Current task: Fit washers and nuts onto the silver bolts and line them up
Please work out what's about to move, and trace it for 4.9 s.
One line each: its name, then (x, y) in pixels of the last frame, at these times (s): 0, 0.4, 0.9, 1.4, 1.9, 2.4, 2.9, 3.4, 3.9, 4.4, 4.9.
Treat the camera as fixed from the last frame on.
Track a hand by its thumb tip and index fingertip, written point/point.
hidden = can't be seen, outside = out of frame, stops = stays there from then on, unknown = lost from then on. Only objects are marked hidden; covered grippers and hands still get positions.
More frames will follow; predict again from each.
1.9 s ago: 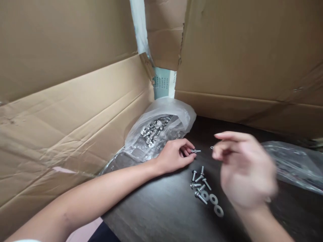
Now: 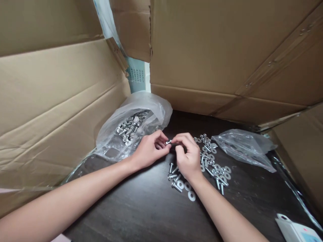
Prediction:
right hand: (179, 143)/(172, 144) (176, 143)/(173, 145) (175, 143)/(173, 146) (175, 141)/(172, 144) (177, 144)/(173, 146) (176, 142)/(172, 144) (176, 141)/(174, 144) (175, 137)/(175, 150) (174, 139)/(175, 151) (175, 139)/(175, 146) (176, 135)/(179, 153)

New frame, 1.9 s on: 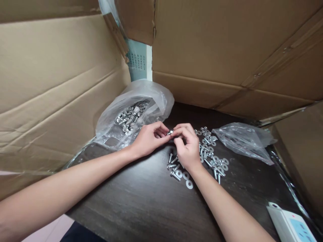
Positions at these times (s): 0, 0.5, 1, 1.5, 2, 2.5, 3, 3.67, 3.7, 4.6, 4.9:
right hand: (177, 136)/(173, 138) (176, 135)/(173, 136) (176, 133)/(175, 136) (176, 129)/(175, 142) (175, 131)/(175, 143) (176, 131)/(175, 137) (177, 127)/(179, 145) (179, 125)/(176, 139) (178, 126)/(175, 138) (175, 127)/(172, 136) (175, 129)/(172, 134)

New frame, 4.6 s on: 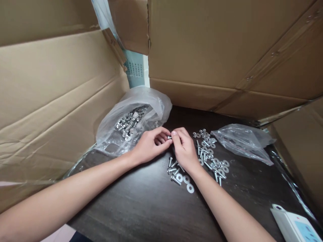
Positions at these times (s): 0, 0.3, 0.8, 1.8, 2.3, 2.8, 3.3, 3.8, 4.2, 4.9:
right hand: (173, 133)/(171, 142) (173, 135)/(171, 140) (175, 141)/(172, 139) (177, 142)/(174, 141) (177, 141)/(173, 140) (176, 141)/(172, 140) (176, 141)/(172, 140) (175, 140)/(173, 143) (179, 141)/(171, 142) (178, 140)/(171, 139)

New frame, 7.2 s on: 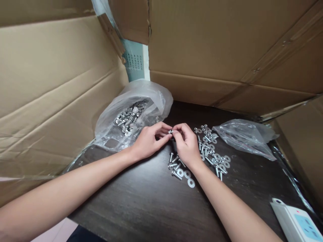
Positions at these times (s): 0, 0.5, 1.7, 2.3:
right hand: (174, 131)/(173, 135) (173, 128)/(175, 139) (173, 127)/(177, 145) (175, 131)/(175, 139)

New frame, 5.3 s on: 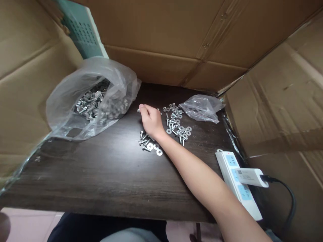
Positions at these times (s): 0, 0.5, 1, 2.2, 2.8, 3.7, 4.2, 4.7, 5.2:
right hand: (140, 103)/(144, 117) (139, 104)/(145, 117) (139, 106)/(145, 119) (142, 104)/(144, 115) (139, 106)/(140, 114) (139, 111)/(140, 109) (143, 107)/(143, 115) (144, 105)/(143, 113) (145, 101)/(143, 114)

